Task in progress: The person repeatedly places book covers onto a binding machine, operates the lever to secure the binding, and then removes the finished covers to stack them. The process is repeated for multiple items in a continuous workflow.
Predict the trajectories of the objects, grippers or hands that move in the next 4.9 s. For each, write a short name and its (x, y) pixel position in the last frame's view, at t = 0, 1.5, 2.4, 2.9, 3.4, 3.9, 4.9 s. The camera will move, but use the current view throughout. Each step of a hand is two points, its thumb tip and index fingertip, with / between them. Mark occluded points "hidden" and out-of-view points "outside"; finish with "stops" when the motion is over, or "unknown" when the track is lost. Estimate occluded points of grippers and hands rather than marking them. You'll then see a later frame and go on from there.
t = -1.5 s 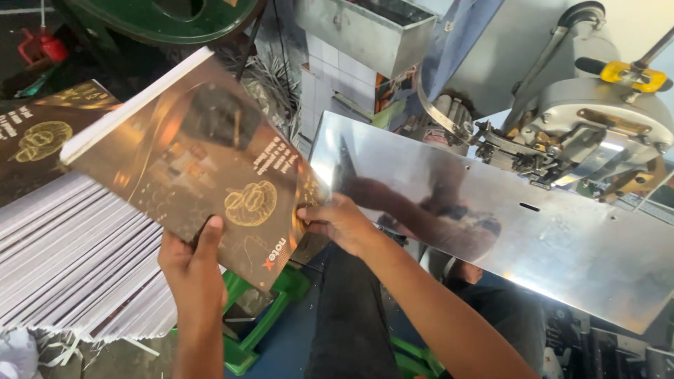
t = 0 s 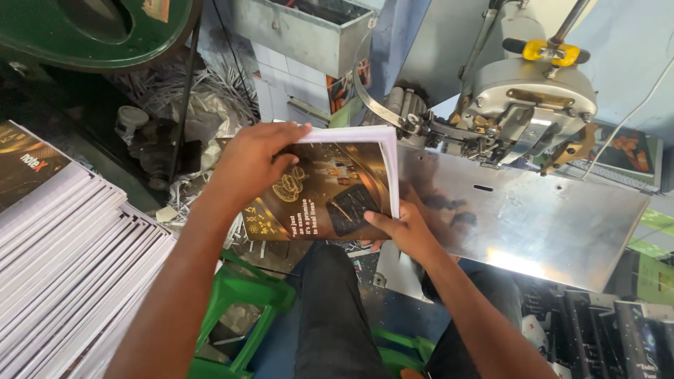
brown noteX notebook: (314, 187) (273, 169) (251, 140) (289, 163) (318, 174) (343, 180) (413, 198)
left hand: (296, 160)/(307, 125) (231, 212)/(228, 196) (155, 145)/(176, 144) (201, 119)/(211, 113) (262, 131)/(261, 126) (291, 135)/(285, 134) (360, 151)/(347, 153)
right hand: (370, 216)/(364, 210) (342, 195)/(346, 172) (334, 195)/(326, 191) (355, 166)/(353, 165) (380, 157)/(380, 155) (408, 167)/(413, 176) (489, 180)/(496, 190)

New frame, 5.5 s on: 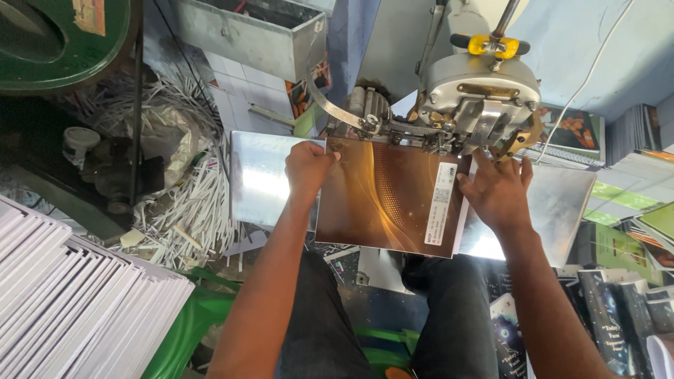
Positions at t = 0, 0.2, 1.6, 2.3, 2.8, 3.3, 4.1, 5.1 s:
brown noteX notebook: (391, 197) (393, 198) (440, 207) (449, 211) (483, 215) (495, 216) (500, 218) (622, 235)
left hand: (338, 156)/(324, 159) (340, 156)/(325, 158) (382, 176)/(385, 158) (391, 177)/(394, 161) (414, 183)/(420, 160) (429, 187)/(436, 166) (435, 193)/(441, 167) (606, 237)/(577, 235)
right hand: (460, 180)/(477, 149) (464, 180)/(472, 153) (512, 192)/(519, 165) (509, 190)/(525, 163) (458, 192)/(476, 158) (474, 196)/(490, 163) (496, 200)/(503, 166) (637, 232)/(651, 209)

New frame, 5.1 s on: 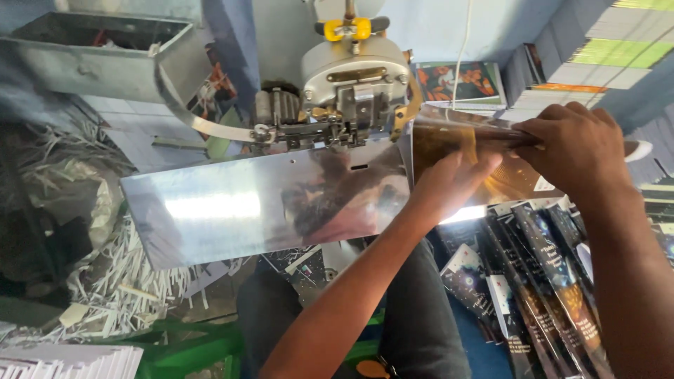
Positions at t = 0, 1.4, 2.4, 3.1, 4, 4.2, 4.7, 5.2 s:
brown noteX notebook: (505, 158) (489, 185) (632, 220) outside outside stops
left hand: (489, 165)/(475, 169) (449, 162)/(455, 173) (452, 177)/(449, 167) (453, 183)/(450, 172) (456, 183)/(452, 170) (454, 182)/(451, 168) (421, 182)/(420, 163) (359, 193)/(361, 181)
right hand: (517, 151)/(521, 128) (528, 238)/(515, 225) (621, 257)/(617, 255) outside (630, 228)/(617, 230) (627, 198)/(614, 199) (500, 160)/(514, 138) (390, 185)/(387, 159)

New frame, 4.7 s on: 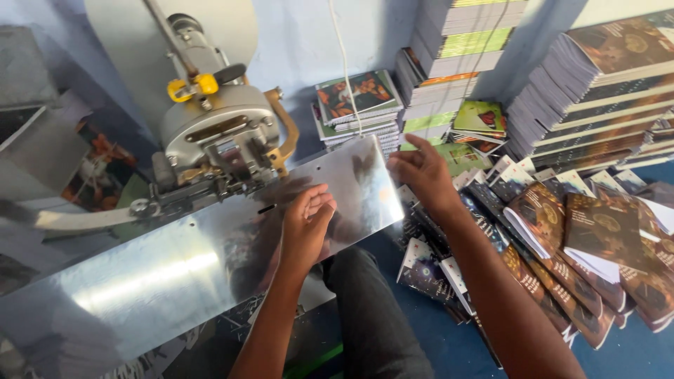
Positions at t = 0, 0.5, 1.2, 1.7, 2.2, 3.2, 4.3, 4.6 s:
left hand: (331, 204)/(327, 186) (271, 234)/(273, 219) (129, 283)/(128, 268) outside outside outside outside outside
right hand: (397, 164)/(406, 139) (301, 217)/(290, 192) (194, 249)/(165, 227) (142, 265)/(108, 226) (141, 264)/(110, 226) (69, 296)/(57, 269) outside outside

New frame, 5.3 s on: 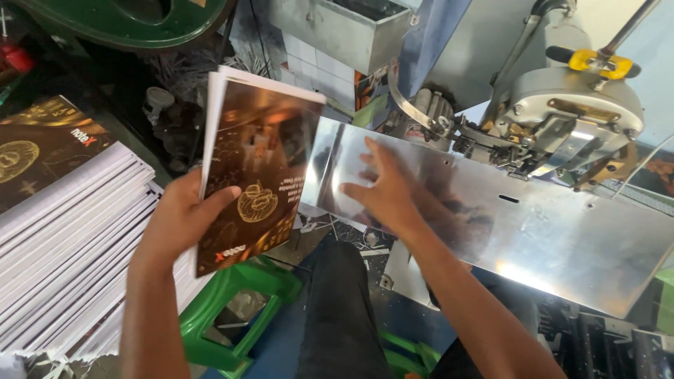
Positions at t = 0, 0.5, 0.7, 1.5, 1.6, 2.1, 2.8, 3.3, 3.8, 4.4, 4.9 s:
brown noteX notebook: (256, 168) (306, 176) (318, 174) (359, 175) (359, 175) (362, 173) (319, 166) (284, 147) (284, 144) (299, 149) (330, 165)
left hand: (235, 190)/(236, 178) (274, 176)/(274, 171) (293, 170)/(301, 158) (343, 150)/(348, 114) (342, 153)/(343, 120) (285, 136)/(279, 131) (269, 201)/(266, 182) (243, 192)/(237, 173) (222, 167)/(222, 149) (200, 98)/(230, 120) (274, 118)/(276, 112)
right hand: (343, 189)/(367, 139) (381, 201)/(388, 161) (385, 218)/(387, 192) (407, 214)/(404, 205) (406, 214)/(403, 206) (409, 213)/(406, 206) (381, 202)/(378, 191) (368, 203)/(368, 174) (366, 213)/(359, 201) (368, 179)/(361, 171) (398, 153)/(392, 153)

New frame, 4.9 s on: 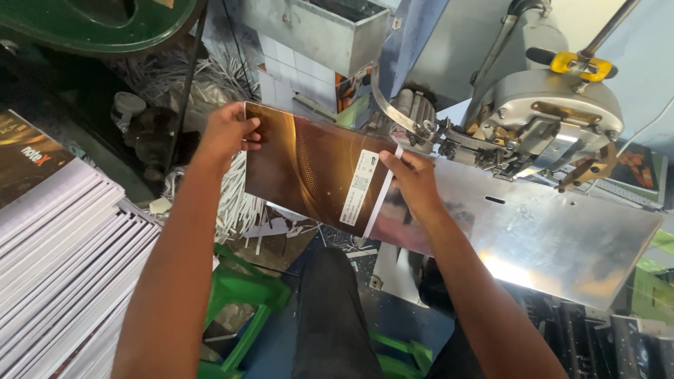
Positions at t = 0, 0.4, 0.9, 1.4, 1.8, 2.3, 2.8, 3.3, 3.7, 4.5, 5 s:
brown noteX notebook: (316, 171) (334, 180) (350, 188) (381, 196) (413, 204) (434, 209) (437, 210) (439, 213) (451, 217) (495, 230) (519, 237)
left hand: (257, 122)/(258, 116) (281, 132)/(277, 125) (300, 136)/(291, 136) (330, 144)/(318, 142) (360, 154)/(347, 153) (386, 160)/(372, 160) (389, 163)/(375, 163) (390, 165)/(373, 163) (396, 182)/(401, 158) (431, 195)/(442, 170) (452, 200)/(466, 175)
right hand: (386, 156)/(379, 156) (399, 166)/(401, 172) (415, 172)/(421, 187) (451, 181)/(455, 189) (488, 188)/(492, 196) (513, 198)/(536, 201) (515, 200)/(528, 175) (516, 204)/(530, 178) (526, 209)/(538, 184) (575, 221)/(586, 194) (536, 209)/(548, 187)

